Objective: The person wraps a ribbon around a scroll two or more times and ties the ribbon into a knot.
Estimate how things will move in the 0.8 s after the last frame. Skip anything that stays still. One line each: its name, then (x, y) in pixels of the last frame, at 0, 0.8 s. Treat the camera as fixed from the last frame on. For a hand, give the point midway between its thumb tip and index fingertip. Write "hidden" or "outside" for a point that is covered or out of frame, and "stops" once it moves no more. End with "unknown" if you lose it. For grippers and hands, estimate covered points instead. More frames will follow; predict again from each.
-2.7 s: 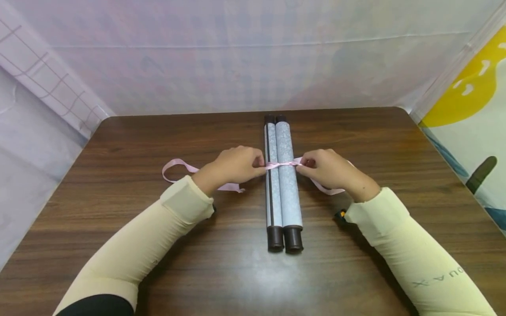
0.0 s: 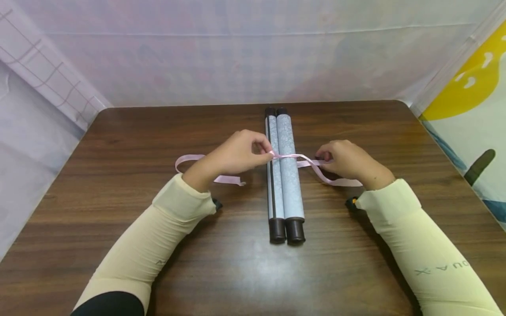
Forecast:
right hand: (316, 163) (318, 131)

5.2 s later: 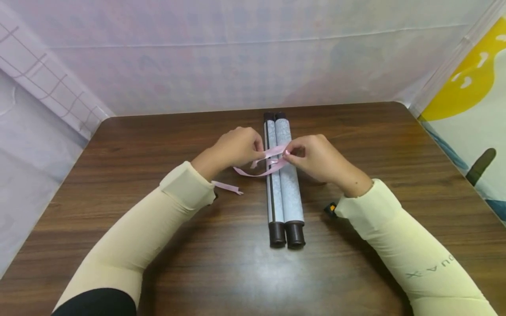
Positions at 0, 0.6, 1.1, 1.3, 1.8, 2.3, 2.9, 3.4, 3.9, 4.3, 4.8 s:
pink satin ribbon: hidden (278, 163) (280, 162) (281, 162) (283, 161) (284, 163) (288, 170) (285, 170) (285, 165) stops

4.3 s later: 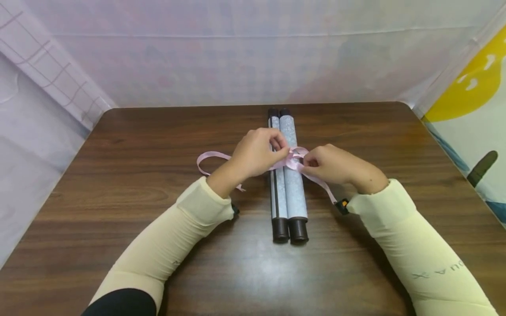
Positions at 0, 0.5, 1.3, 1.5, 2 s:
left hand: (285, 151) (283, 155) (279, 154) (277, 153) (274, 152)
right hand: (304, 172) (325, 180) (352, 180) (354, 180) (363, 176)

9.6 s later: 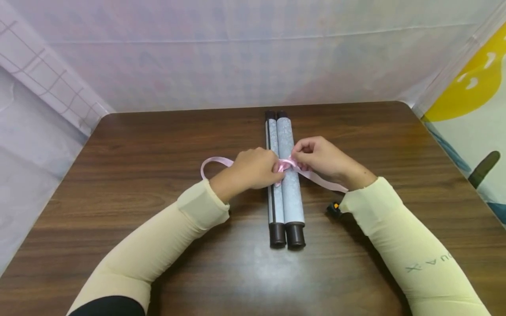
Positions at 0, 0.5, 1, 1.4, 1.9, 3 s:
left hand: (275, 176) (270, 176) (265, 172) (263, 170) (257, 168) (248, 166)
right hand: (290, 159) (295, 155) (306, 142) (306, 145) (304, 157) (320, 159)

